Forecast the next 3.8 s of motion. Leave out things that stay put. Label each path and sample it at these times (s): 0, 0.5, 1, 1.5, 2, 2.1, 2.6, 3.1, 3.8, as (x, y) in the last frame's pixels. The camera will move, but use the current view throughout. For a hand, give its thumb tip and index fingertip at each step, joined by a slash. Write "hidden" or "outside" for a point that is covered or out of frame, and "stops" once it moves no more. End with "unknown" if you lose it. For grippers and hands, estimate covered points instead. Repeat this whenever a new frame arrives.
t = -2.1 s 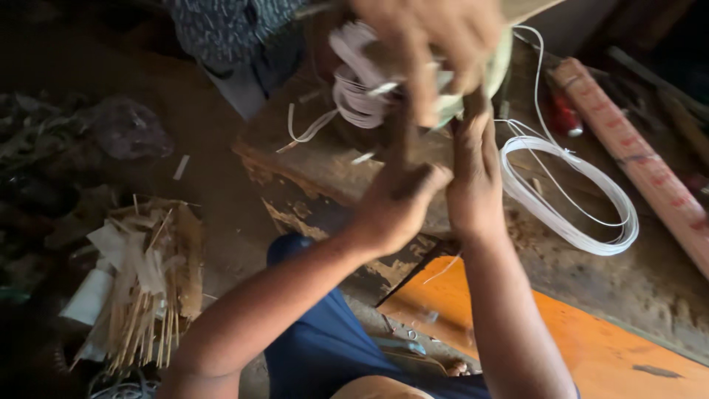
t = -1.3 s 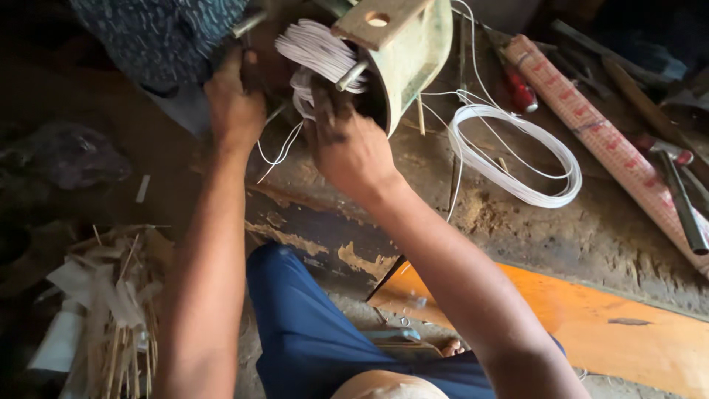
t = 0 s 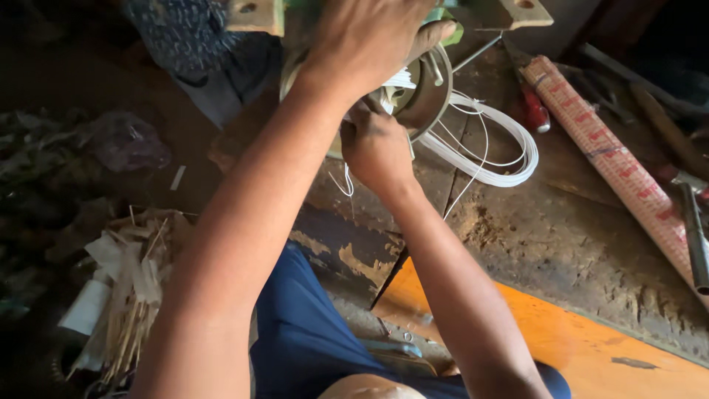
green motor housing with white windings: (371, 61) (366, 64) (362, 61) (358, 71) (352, 60) (353, 64) stops
right hand: (342, 117)/(337, 102) (360, 165)/(358, 136) (394, 145)/(377, 125) (389, 153)/(372, 127) (344, 155)/(352, 117) (348, 156)/(357, 121) (364, 154)/(368, 117) (373, 144)/(363, 121) (371, 145)/(360, 126)

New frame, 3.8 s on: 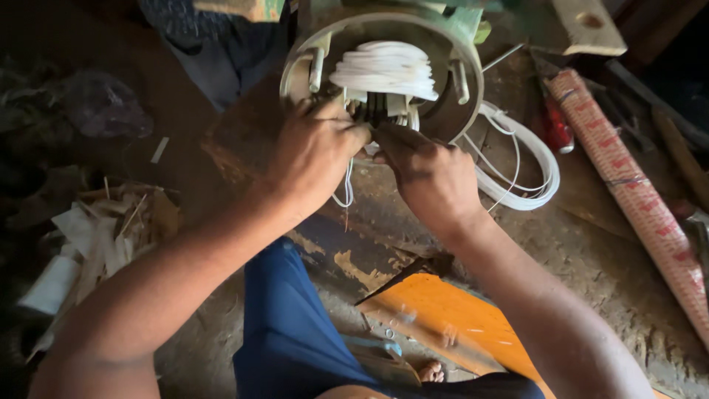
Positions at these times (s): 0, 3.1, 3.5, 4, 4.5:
green motor housing with white windings: (382, 69) (409, 112) (414, 89) (417, 89) (422, 96)
left hand: (349, 135)/(355, 135) (253, 96)/(233, 59) (396, 177)/(400, 137) (396, 173)/(403, 149) (416, 185)/(413, 161)
right hand: (388, 155)/(378, 132) (506, 237)/(513, 233) (429, 170)/(422, 138) (435, 174)/(427, 149) (425, 176)/(424, 148)

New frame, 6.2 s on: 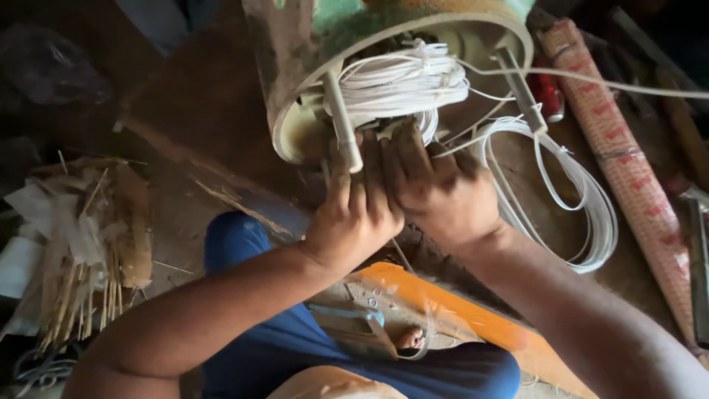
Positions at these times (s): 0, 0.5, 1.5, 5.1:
green motor housing with white windings: (388, 67) (386, 43) (378, 58) hidden
left hand: (375, 188)/(370, 152) (366, 161)/(383, 140) (390, 220)/(394, 194) unknown
right hand: (410, 155)/(398, 132) (414, 156)/(402, 128) (497, 146)/(477, 132) (391, 205)/(403, 201)

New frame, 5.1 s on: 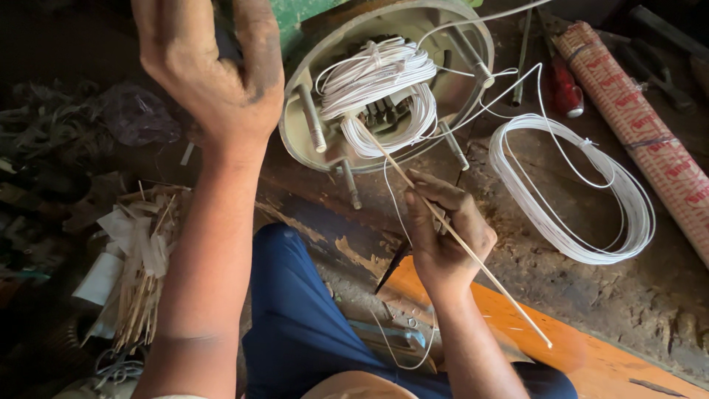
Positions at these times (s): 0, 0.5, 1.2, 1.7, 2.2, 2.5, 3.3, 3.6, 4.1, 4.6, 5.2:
green motor housing with white windings: hidden (374, 71) (380, 70) (377, 73) (374, 75) (370, 75) (371, 72) (370, 73) (369, 75) (371, 73) (372, 90)
thin wooden stick: (454, 233) (452, 229) (440, 227) (401, 258) (376, 260) (376, 243) (370, 213) (367, 200) (373, 203) (379, 199) (389, 218)
right hand: (413, 194)/(424, 189) (412, 190)/(423, 184) (399, 186)/(411, 180) (370, 181)/(374, 174) (354, 166)/(356, 163) (353, 156)/(353, 141) (347, 156)/(350, 133) (345, 150)/(346, 133) (346, 143)/(350, 141) (348, 146)/(360, 147) (408, 230)/(404, 216)

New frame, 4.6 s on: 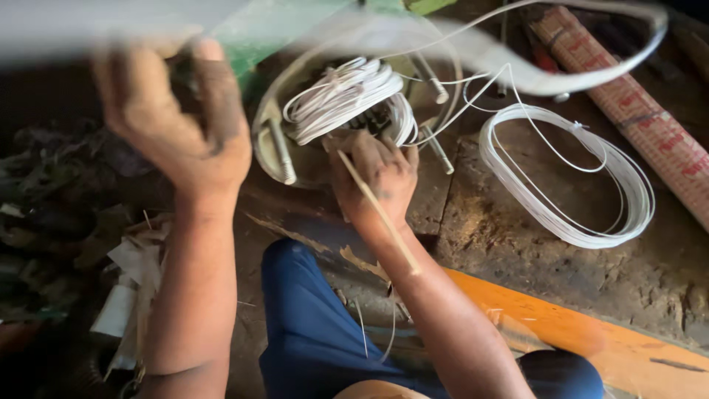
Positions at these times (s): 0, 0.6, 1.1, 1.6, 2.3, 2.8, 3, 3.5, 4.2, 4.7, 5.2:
green motor housing with white windings: (349, 83) (355, 99) stops
thin wooden stick: (374, 205) (386, 223) (467, 172) (486, 142) (436, 153) (435, 151) (438, 151) (437, 144) (446, 144) stops
red-tipped mallet with metal handle: hidden hidden hidden hidden hidden hidden hidden outside (598, 279) (601, 322) (622, 302)
left hand: (204, 39)/(191, 47) (332, 223)/(318, 213) (434, 152)/(400, 114) (431, 152)/(402, 108) (426, 147)/(400, 112) (425, 149)/(401, 121) (422, 156)/(405, 123) (443, 145)/(443, 125) (426, 130)/(433, 111) (430, 137)/(433, 115) (424, 130)/(433, 110)
right hand: (337, 156)/(349, 156) (406, 232)/(400, 219) (461, 164)/(457, 167) (473, 137)/(478, 141) (444, 161)/(437, 165) (444, 152)/(437, 152) (431, 149)/(414, 141) outside (602, 223)/(628, 204) (596, 225)/(609, 214) (613, 235)/(625, 212)

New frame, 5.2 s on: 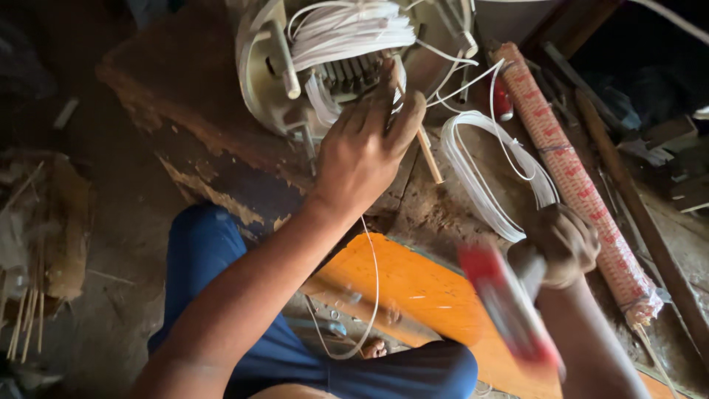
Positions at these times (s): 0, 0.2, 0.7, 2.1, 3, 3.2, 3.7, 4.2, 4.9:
thin wooden stick: (418, 126) (417, 124) (415, 124) (411, 108) (404, 108) (401, 103) (394, 137) (370, 151) (342, 169)
red-tipped mallet with metal handle: (521, 290) (501, 232) (491, 225) (504, 232) (479, 267) (464, 232) (469, 217) (419, 140) (434, 134)
left hand: (398, 107)/(413, 88) (398, 108)/(411, 90) (395, 104)/(411, 83) (395, 115)/(410, 85) (393, 106)/(410, 81) (401, 89)/(402, 76) (393, 116)/(391, 95) (345, 152)/(345, 113) (326, 159)/(334, 113)
right hand: (524, 234)/(533, 219) (526, 224)/(530, 226) (517, 219)/(523, 209) (505, 207)/(519, 197) (501, 232)/(517, 215) (505, 230)/(522, 217) (504, 217)/(521, 203) (461, 203)/(453, 163) (461, 208)/(458, 156)

